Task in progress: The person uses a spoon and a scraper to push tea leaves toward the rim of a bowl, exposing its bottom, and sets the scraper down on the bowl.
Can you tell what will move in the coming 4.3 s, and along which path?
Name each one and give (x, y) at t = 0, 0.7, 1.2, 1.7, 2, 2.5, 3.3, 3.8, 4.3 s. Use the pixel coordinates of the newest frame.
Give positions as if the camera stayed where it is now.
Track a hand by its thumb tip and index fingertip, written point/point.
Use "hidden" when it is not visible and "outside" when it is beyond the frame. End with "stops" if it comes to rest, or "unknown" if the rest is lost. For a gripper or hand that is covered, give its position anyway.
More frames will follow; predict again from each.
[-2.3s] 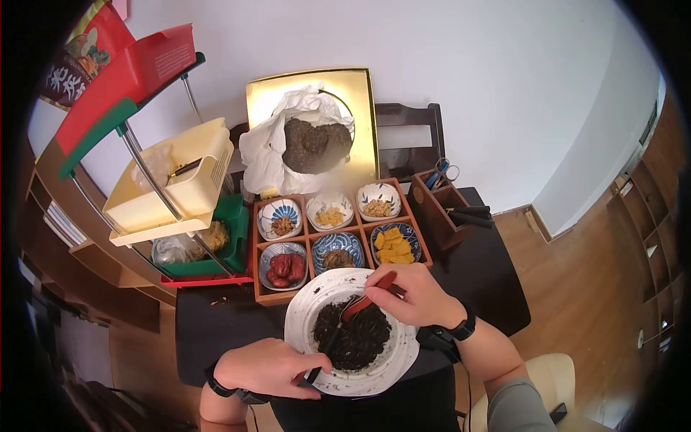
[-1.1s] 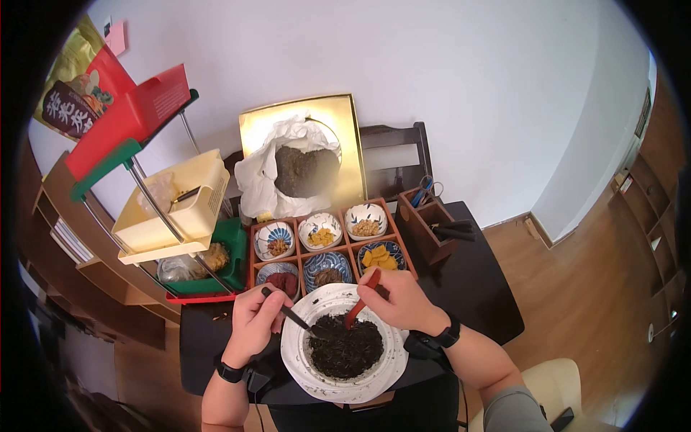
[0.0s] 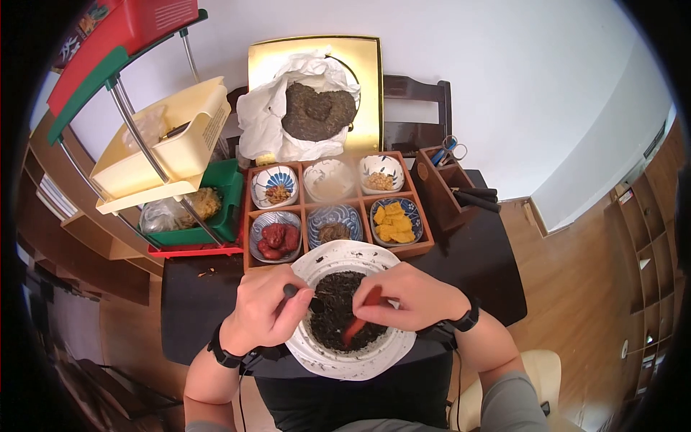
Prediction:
reddish-brown wooden scraper: (363, 315) (394, 280) (385, 282) (389, 276) (384, 276) (369, 274) (363, 282) (379, 284) (378, 285)
right hand: (365, 311)/(362, 305) (386, 267)/(389, 268) (376, 272)/(378, 271) (379, 269)/(387, 270) (380, 268)/(384, 268) (374, 272)/(374, 268) (368, 282)/(369, 276) (374, 280)/(379, 277) (375, 279)/(380, 277)

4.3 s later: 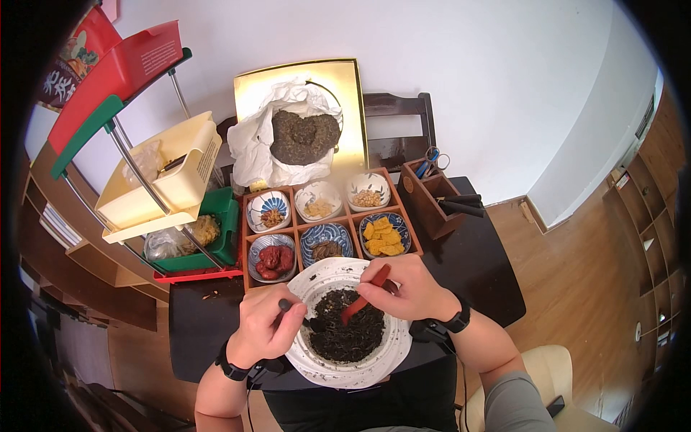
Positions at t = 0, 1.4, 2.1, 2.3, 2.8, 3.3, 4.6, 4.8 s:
reddish-brown wooden scraper: (365, 296) (372, 294) (355, 317) (362, 302) (360, 312) (372, 318) (364, 288) (365, 295)
left hand: (299, 305)/(296, 313) (306, 307)/(292, 312) (299, 304)/(292, 309) (293, 302)/(288, 308) (284, 298)/(283, 309) (287, 302)/(289, 313) stops
right hand: (362, 291)/(367, 288) (357, 293)/(368, 287) (354, 326)/(355, 315) (357, 310)/(357, 298) (354, 324)/(353, 314) (357, 317)/(366, 312) (354, 293)/(368, 287) (352, 301)/(362, 293)

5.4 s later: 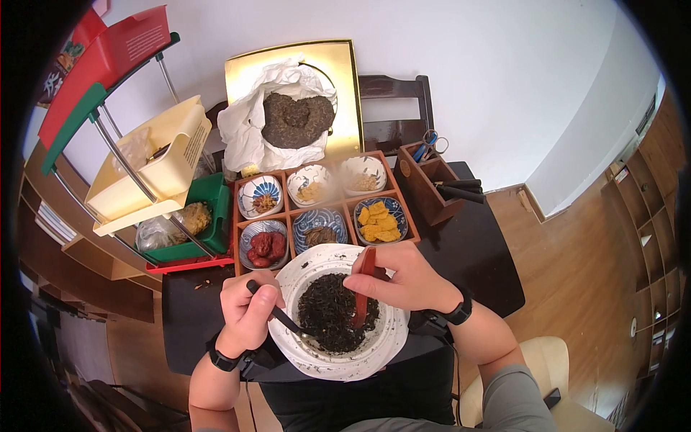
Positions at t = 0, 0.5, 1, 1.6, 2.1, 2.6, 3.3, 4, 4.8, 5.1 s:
black-handled spoon: (279, 313) (304, 311) (307, 314) (272, 305) (287, 302) (277, 301) (273, 300) (273, 302) (279, 302) (280, 303)
reddish-brown wooden scraper: (364, 287) (358, 288) (355, 294) (361, 287) (359, 285) (354, 288) (355, 280) (342, 292) (350, 278) (357, 286)
left hand: (274, 289)/(278, 304) (305, 302)/(302, 305) (308, 306)/(307, 309) (258, 275)/(263, 291) (276, 277)/(281, 291) (264, 271)/(268, 288) (262, 273)/(266, 288) (263, 277)/(263, 289) (268, 278)/(271, 290) (274, 279)/(269, 291)
right hand: (349, 288)/(359, 282) (345, 293)/(354, 285) (344, 302)/(351, 295) (346, 290)/(354, 283) (349, 294)/(352, 286) (351, 298)/(352, 292) (345, 293)/(350, 283) (348, 302)/(341, 294) (353, 289)/(354, 283) (356, 295)/(356, 289)

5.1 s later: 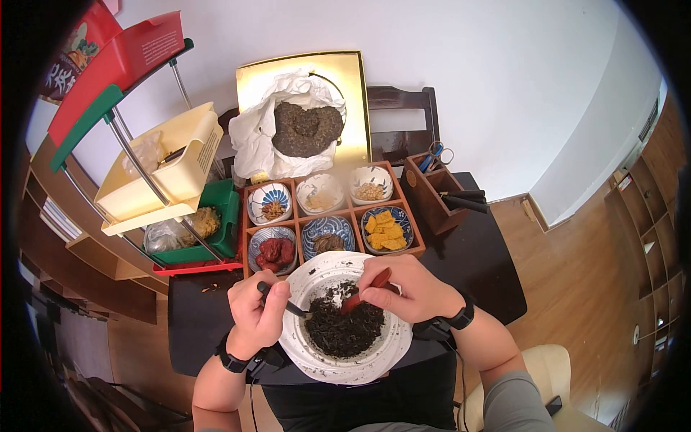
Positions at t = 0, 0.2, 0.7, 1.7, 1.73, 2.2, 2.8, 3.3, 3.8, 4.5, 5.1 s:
black-handled spoon: (289, 307) (290, 306) (308, 307) (297, 300) (297, 300) hidden hidden hidden hidden (295, 315) (295, 308)
reddish-brown wooden scraper: (365, 292) (364, 283) (361, 283) (369, 287) (369, 287) (363, 292) (363, 292) (359, 296) (358, 307) (362, 288) (365, 291)
left hand: (284, 283)/(279, 295) (284, 283)/(280, 295) (302, 295)/(302, 299) (292, 284)/(288, 293) (292, 284)/(288, 292) unknown
right hand: (364, 300)/(364, 295) (362, 291)/(364, 283) (359, 292)/(359, 283) (361, 295)/(368, 290) (361, 296)/(368, 292) (354, 298)/(359, 294) (353, 302)/(357, 295) (350, 307)/(355, 300) (352, 313)/(355, 306) (352, 297)/(354, 289) (354, 298)/(360, 293)

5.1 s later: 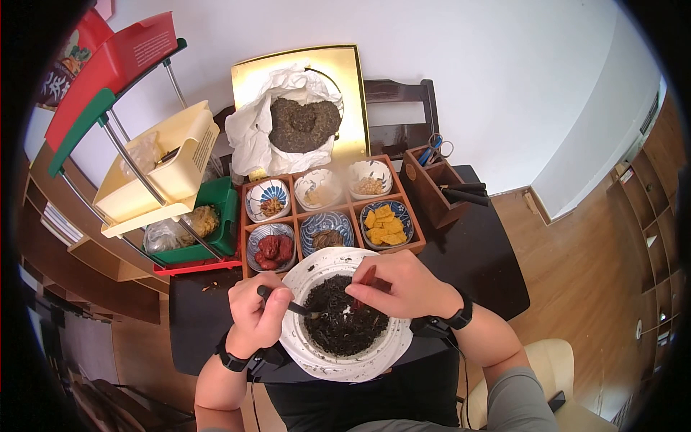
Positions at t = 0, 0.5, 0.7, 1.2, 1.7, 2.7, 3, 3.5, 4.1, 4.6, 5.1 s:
black-handled spoon: (293, 306) (293, 308) (294, 307) (293, 307) (293, 307) (293, 307) (293, 308) (294, 307) (306, 307) (300, 305) hidden

